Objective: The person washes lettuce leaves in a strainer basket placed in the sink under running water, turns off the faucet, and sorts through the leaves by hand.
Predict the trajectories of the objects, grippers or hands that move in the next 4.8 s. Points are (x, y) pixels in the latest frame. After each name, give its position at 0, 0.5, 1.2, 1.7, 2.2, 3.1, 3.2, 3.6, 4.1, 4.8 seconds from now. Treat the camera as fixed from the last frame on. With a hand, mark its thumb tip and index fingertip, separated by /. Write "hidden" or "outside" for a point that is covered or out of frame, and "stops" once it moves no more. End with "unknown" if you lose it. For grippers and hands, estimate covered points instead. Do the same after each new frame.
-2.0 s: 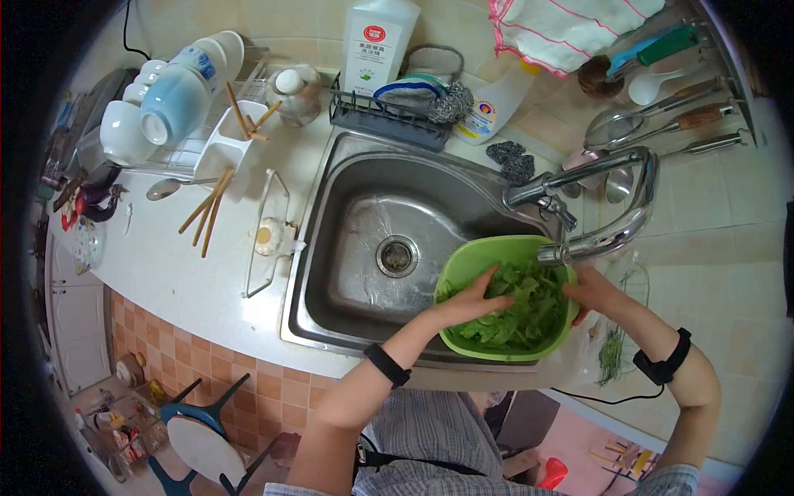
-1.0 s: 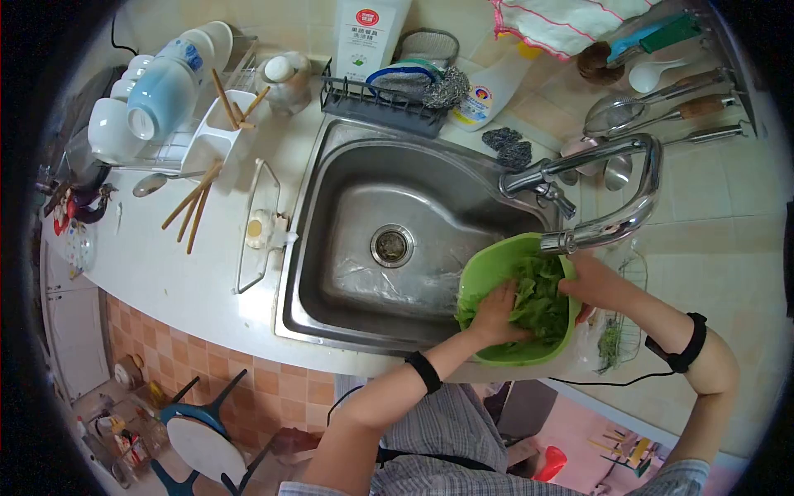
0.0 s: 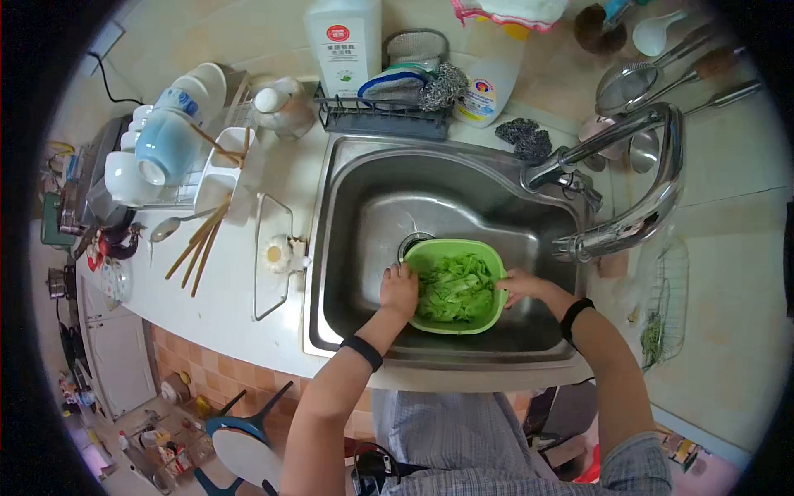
light green strainer basket: (454, 286) (456, 291) (457, 290) (497, 297) (572, 304) (532, 292) (522, 298) (510, 302) (482, 301) (340, 358)
green plastic basin: (454, 289) (458, 292) (457, 294) (447, 291) (447, 287) (388, 290) (373, 308) (368, 307) (376, 323) (338, 367)
bunch of lettuce leaves: (455, 289) (463, 291) (461, 289) (499, 298) (572, 311) (537, 308) (528, 312) (510, 320) (476, 324) (331, 378)
left hand: (418, 295)/(411, 268) (427, 293)/(424, 294) (411, 295)/(406, 286) (411, 284)/(404, 283) (430, 290)/(426, 273) (355, 361)/(357, 363) (360, 363)/(361, 365) (363, 356)/(366, 350) (321, 338)/(317, 320) (246, 361)/(283, 359)
right hand: (496, 284)/(495, 288) (501, 289)/(506, 290) (505, 295)/(514, 293) (552, 302)/(553, 311) (622, 336)/(618, 341) (593, 329)/(586, 335) (587, 329)/(581, 335) (578, 332)/(572, 342) (559, 343)/(551, 353) (400, 372)/(404, 379)

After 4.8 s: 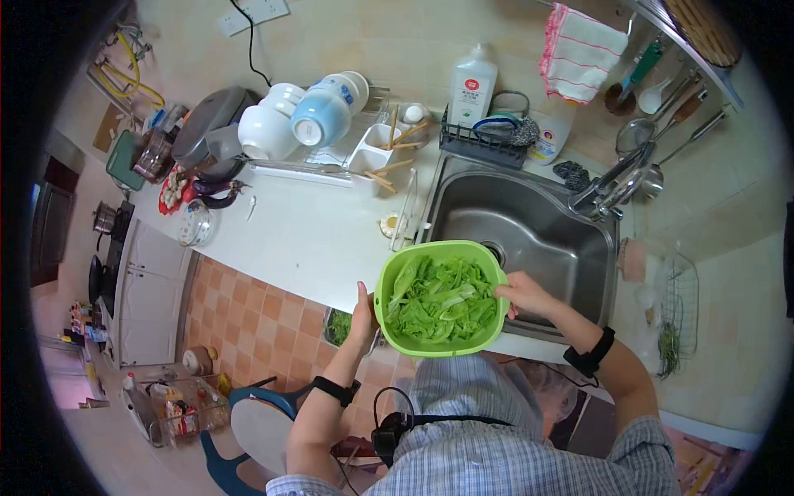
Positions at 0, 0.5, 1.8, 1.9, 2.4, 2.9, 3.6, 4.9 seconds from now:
left hand: (365, 285)/(391, 294) (378, 296)/(388, 300) (385, 302)/(378, 305) (385, 303)/(378, 302) (417, 316)/(412, 292) (449, 303)/(450, 293) (442, 293)/(443, 290) (320, 327)/(314, 324)
right hand: (497, 292)/(497, 301) (484, 296)/(494, 271) (467, 282)/(467, 278) (476, 288)/(477, 283) (462, 313)/(461, 306) (461, 297)/(457, 291) (470, 290)/(465, 287) (473, 316)/(469, 306)

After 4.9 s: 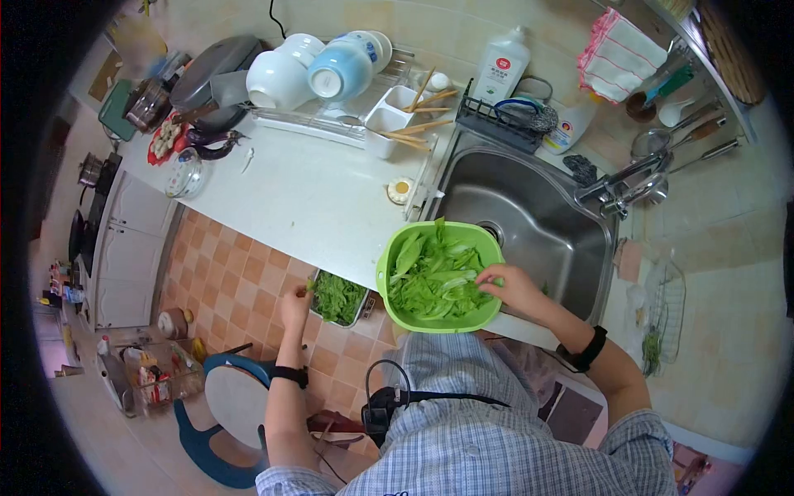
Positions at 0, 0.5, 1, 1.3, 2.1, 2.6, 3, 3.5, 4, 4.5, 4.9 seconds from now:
left hand: (311, 292)/(305, 288) (395, 280)/(392, 267) (469, 278)/(464, 276) (465, 264)/(461, 262) (460, 286)/(451, 290) (446, 273)/(442, 278) (465, 284)/(466, 269) (441, 261)/(443, 253) (470, 296)/(465, 292) (448, 272)/(445, 272) (460, 296)/(464, 284)
right hand: (484, 292)/(480, 281) (486, 280)/(481, 267) (477, 289)/(480, 269) (470, 290)/(478, 274) (466, 286)/(470, 281) (471, 293)/(484, 285) (464, 290)/(475, 285) (475, 286)/(480, 292) (480, 283)/(480, 277) (477, 302)/(482, 286) (478, 291)/(480, 277)

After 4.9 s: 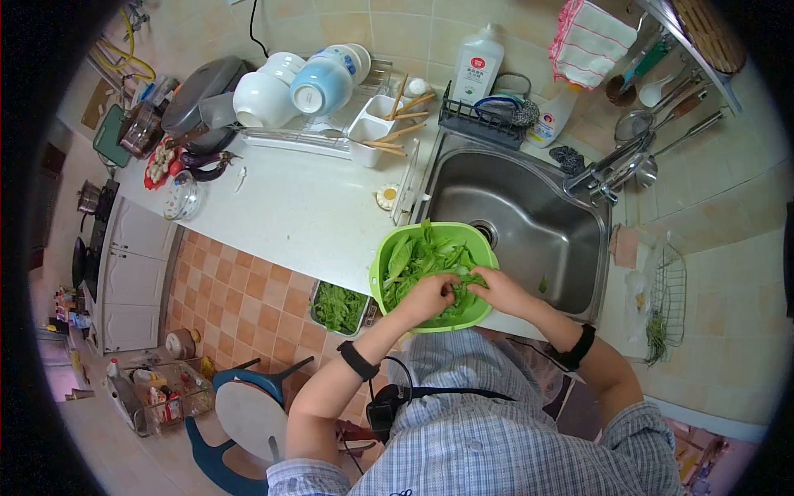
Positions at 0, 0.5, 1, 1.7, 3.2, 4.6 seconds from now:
left hand: (451, 295)/(455, 283) (455, 288)/(454, 285) (440, 281)/(441, 279) (456, 287)/(452, 288) (308, 305)/(305, 297) (314, 311)/(313, 310)

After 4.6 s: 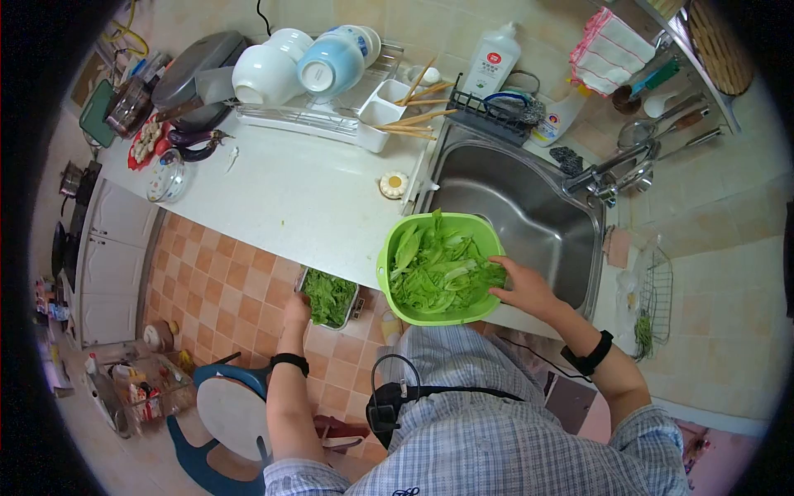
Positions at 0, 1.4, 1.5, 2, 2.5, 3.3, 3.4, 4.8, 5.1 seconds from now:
left hand: (307, 303)/(305, 302) (391, 279)/(369, 259) (394, 283)/(373, 265) (394, 280)/(383, 261) stops
right hand: (494, 291)/(494, 260) (465, 304)/(459, 257) (457, 304)/(445, 263) (464, 286)/(453, 260) (471, 279)/(462, 248) (418, 267)/(413, 241) (423, 262)/(421, 244) (462, 286)/(454, 245) (426, 305)/(408, 250)

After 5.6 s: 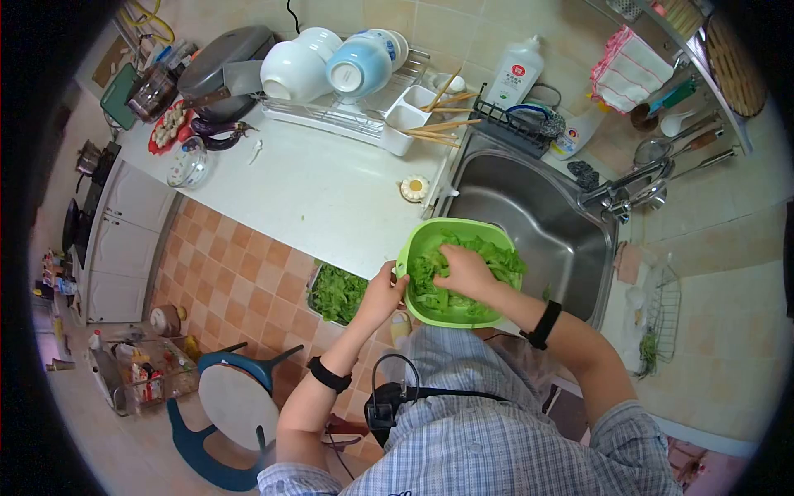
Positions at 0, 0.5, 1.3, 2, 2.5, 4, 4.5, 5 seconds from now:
left hand: (407, 277)/(398, 265) (405, 279)/(397, 266) (408, 278)/(399, 265) (407, 282)/(394, 265) (424, 275)/(412, 246) (455, 277)/(451, 272) (447, 287)/(444, 281) (451, 291)/(445, 277)
right hand: (438, 279)/(445, 256) (477, 250)/(482, 232) (452, 275)/(462, 235) (474, 279)/(474, 247) (472, 251)/(468, 243) (470, 271)/(468, 271) (498, 244)/(495, 241) (468, 239)/(474, 234)

